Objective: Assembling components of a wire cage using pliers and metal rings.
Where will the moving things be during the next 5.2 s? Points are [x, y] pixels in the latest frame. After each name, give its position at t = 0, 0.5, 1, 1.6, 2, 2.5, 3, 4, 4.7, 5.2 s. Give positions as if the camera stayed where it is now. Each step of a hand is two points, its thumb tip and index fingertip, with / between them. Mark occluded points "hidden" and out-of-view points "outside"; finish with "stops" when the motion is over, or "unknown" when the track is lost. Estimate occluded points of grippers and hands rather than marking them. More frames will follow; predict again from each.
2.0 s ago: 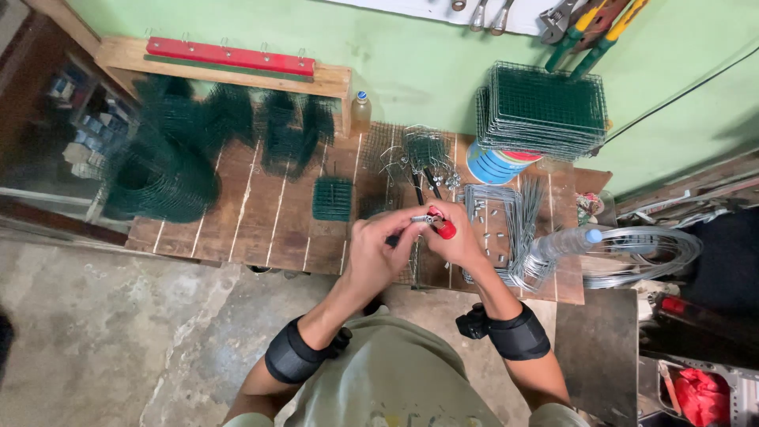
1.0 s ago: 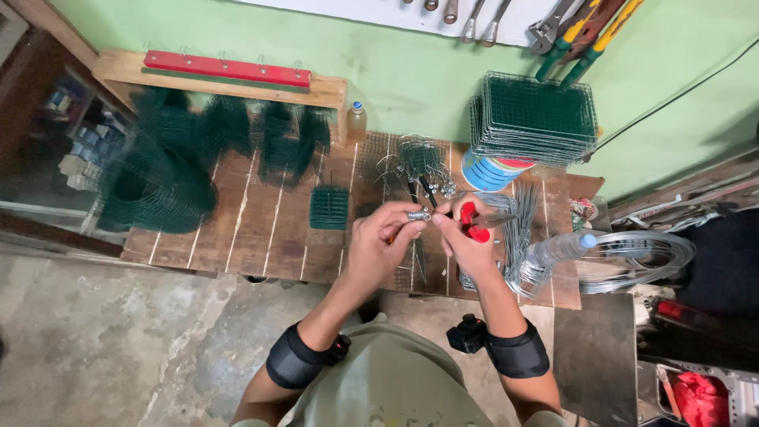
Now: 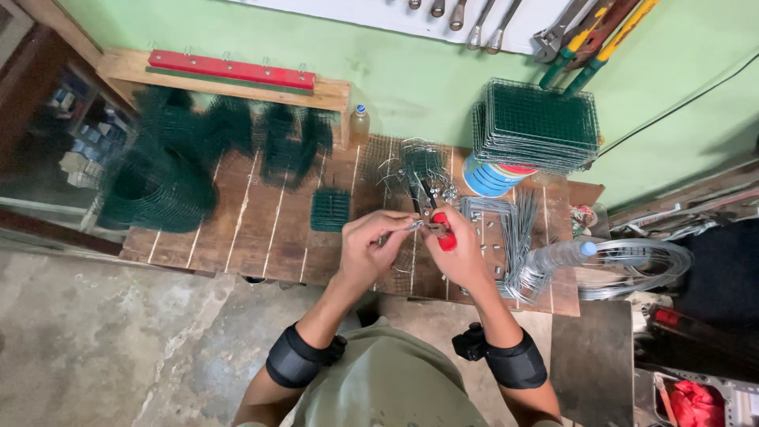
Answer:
red-handled pliers: [441, 229] [434, 230] [437, 233] [434, 226] [448, 228] [463, 224] [425, 246] stops
small metal spring with wire hook: [416, 224] [415, 223] [418, 225] [411, 218] [398, 215] [379, 199] [372, 196] [387, 195] [401, 219] [423, 218]
left hand: [409, 226]/[410, 221] [410, 225]/[409, 219] [412, 229]/[413, 217] [409, 224]/[408, 211] [405, 220]/[398, 209] [384, 207]/[378, 188] [377, 202]/[372, 189] [390, 198]/[389, 188] [405, 226]/[395, 220] [408, 218]/[403, 205]
right hand: [426, 233]/[435, 222] [418, 234]/[421, 223] [414, 234]/[420, 230] [413, 230]/[426, 220] [418, 232]/[439, 224] [448, 223]/[456, 219] [418, 256]/[424, 240] [434, 210]/[425, 178] [415, 217]/[417, 198] [427, 205]/[419, 198]

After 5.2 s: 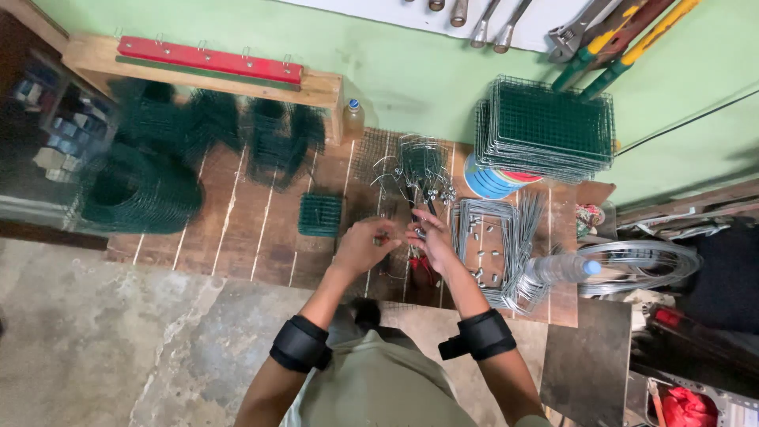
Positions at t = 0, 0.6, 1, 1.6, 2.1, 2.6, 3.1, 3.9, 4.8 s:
small metal spring with wire hook: [416, 232] [434, 187] hidden hidden hidden hidden hidden hidden hidden
long bent wire: hidden hidden hidden hidden hidden hidden hidden [500, 298] [557, 286]
left hand: [398, 243]/[393, 228] [376, 234]/[371, 218] [364, 235]/[360, 219] [340, 251]/[331, 228] [340, 262]/[328, 231] [412, 262]/[401, 225] [480, 289]/[474, 257] [500, 300]/[492, 276] [554, 271]/[543, 252]
right hand: [421, 219]/[413, 211] [436, 184]/[431, 179] [453, 193]/[454, 185] [406, 242]/[408, 229] [407, 265]/[415, 247] [477, 283]/[489, 267] [502, 294]/[512, 276] [509, 296]/[508, 287] [572, 298]/[575, 289]

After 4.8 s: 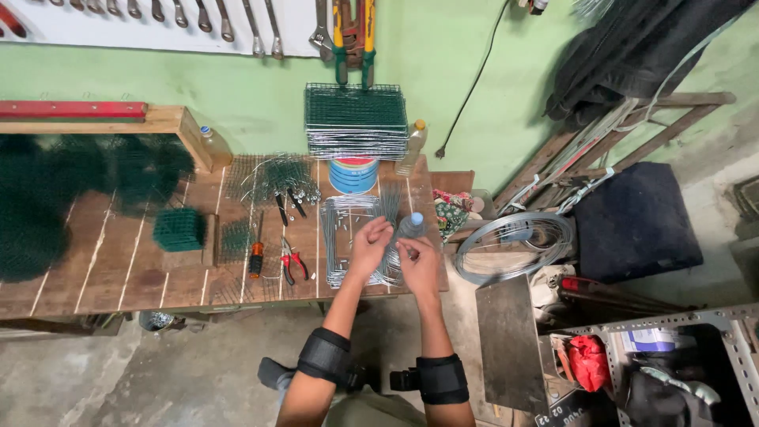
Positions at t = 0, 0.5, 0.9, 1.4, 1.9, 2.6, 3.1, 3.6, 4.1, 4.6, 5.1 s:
long bent wire: [393, 241] [373, 231] [310, 176] [152, 166] [51, 173] [73, 167] [82, 167] [80, 171] stops
left hand: [390, 229]/[385, 217] [371, 230]/[359, 200] [324, 230]/[313, 188] [173, 214]/[159, 186] [77, 218]/[62, 195] [92, 211]/[81, 190] [102, 211]/[90, 188] [98, 215]/[86, 192] stops
right hand: [398, 246]/[400, 238] [376, 245]/[378, 241] [335, 237]/[331, 228] [236, 233]/[236, 222] [208, 234]/[209, 193] [211, 230]/[210, 183] [205, 236]/[208, 188] [221, 238]/[219, 201] [217, 238]/[212, 193] [210, 235]/[205, 187] [207, 234]/[207, 187]

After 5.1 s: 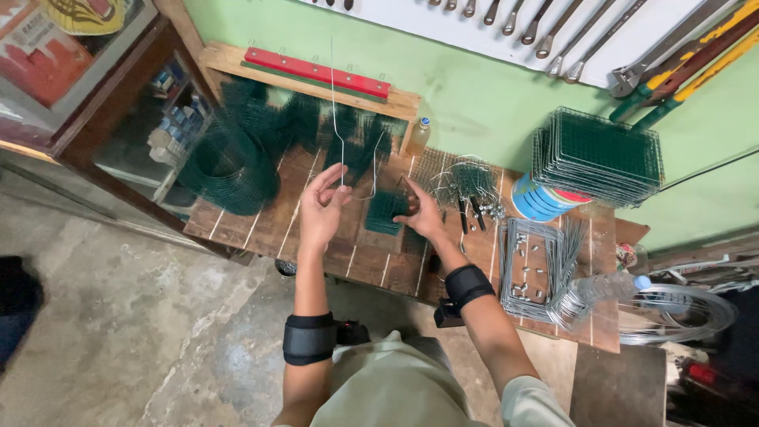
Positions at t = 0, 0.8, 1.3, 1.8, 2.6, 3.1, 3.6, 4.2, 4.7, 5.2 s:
long bent wire: [343, 144] [345, 147] [355, 147] [378, 147] [404, 156] [411, 156] [412, 150] [416, 151] [410, 146] [410, 148]
small green mesh panel: hidden [411, 194] [432, 176] [464, 166] [426, 186] [418, 190] [408, 189] [411, 185] [402, 185] [401, 187]
left hand: [345, 189]/[341, 166] [345, 192]/[341, 167] [351, 193]/[350, 168] [370, 195]/[369, 168] [385, 200]/[387, 174] [384, 192]/[391, 173] [416, 215]/[377, 155] [407, 211]/[371, 153] [409, 201]/[362, 147] [409, 201]/[401, 169]
right hand: [392, 222]/[405, 176] [400, 205]/[416, 183] [440, 174]/[443, 164] [469, 202]/[467, 194] [434, 208]/[452, 176] [433, 204]/[449, 180] [429, 201]/[444, 180] [447, 192]/[449, 182] [438, 191]/[440, 181] [435, 193]/[436, 183]

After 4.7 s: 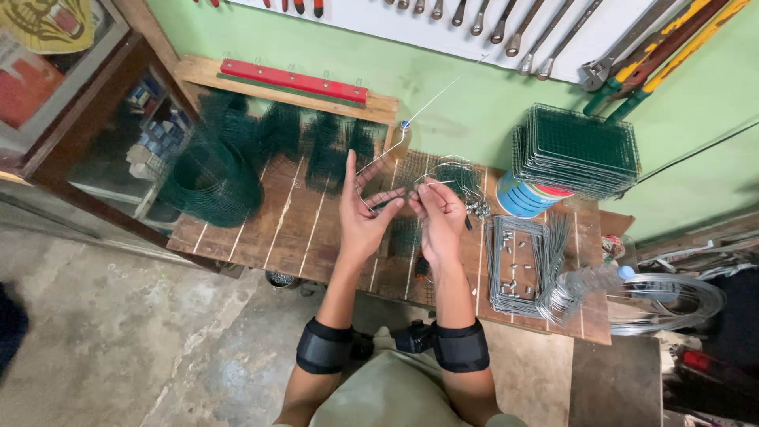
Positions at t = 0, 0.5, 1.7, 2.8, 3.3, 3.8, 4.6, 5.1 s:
long bent wire: [395, 147] [396, 149] [391, 154] [392, 164] [396, 164] [398, 166] [399, 161] [400, 159]
small green mesh panel: [389, 185] [389, 188] [385, 193] [383, 202] [384, 202] [385, 204] [390, 199] [391, 199]
left hand: [397, 200]/[348, 150] [397, 201]/[387, 170] [393, 210]/[375, 166] [394, 222]/[377, 175] [395, 221]/[378, 175] [398, 224]/[381, 175] [400, 220]/[381, 169] [402, 218]/[383, 167]
right hand: [425, 190]/[427, 180] [423, 192]/[423, 182] [425, 203]/[425, 187] [425, 216]/[422, 194] [431, 212]/[423, 199] [431, 215]/[424, 202] [437, 219]/[425, 203] [437, 212]/[430, 201]

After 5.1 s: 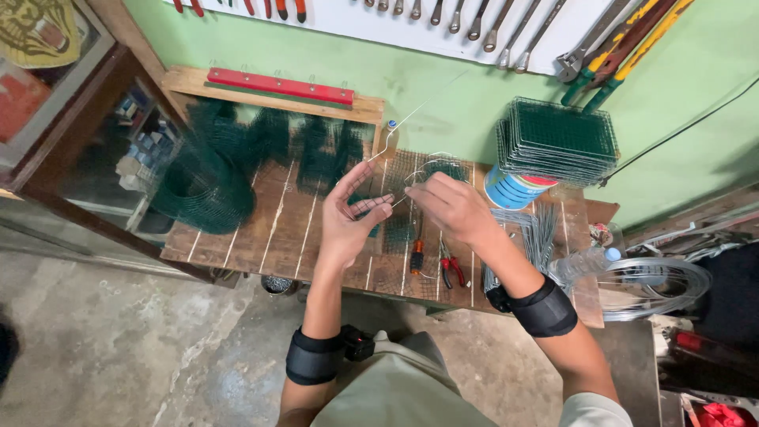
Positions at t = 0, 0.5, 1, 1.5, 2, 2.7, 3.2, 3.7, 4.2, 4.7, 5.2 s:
red-handled pliers: [449, 264] [449, 264] [449, 264] [449, 264] [449, 264] [440, 267] [440, 257] [471, 206] [477, 197] [478, 200] [493, 204]
long bent wire: [382, 152] [380, 150] [398, 144] [416, 132] [425, 131] [421, 131] [424, 135] [441, 138] [448, 140] [451, 145] [453, 149]
small green mesh panel: [376, 191] [375, 190] [389, 184] [408, 169] [416, 166] [412, 167] [414, 171] [430, 171] [434, 173] [435, 176] [437, 182]
left hand: [387, 210]/[366, 161] [386, 209]/[365, 162] [404, 201]/[385, 155] [423, 187]/[404, 143] [432, 184]/[412, 141] [428, 183]/[408, 140] [429, 190]/[410, 148] [444, 193]/[428, 151] [449, 194]/[435, 153] [449, 196]/[435, 157] [453, 203]/[438, 160]
right hand: [420, 201]/[413, 190] [416, 194]/[422, 189] [434, 195]/[445, 172] [450, 180]/[471, 166] [454, 176]/[471, 153] [422, 249]/[435, 233] [439, 261]/[437, 253] [460, 210]/[460, 206] [472, 201]/[468, 204] [476, 201]/[470, 204] [479, 198]/[483, 207]

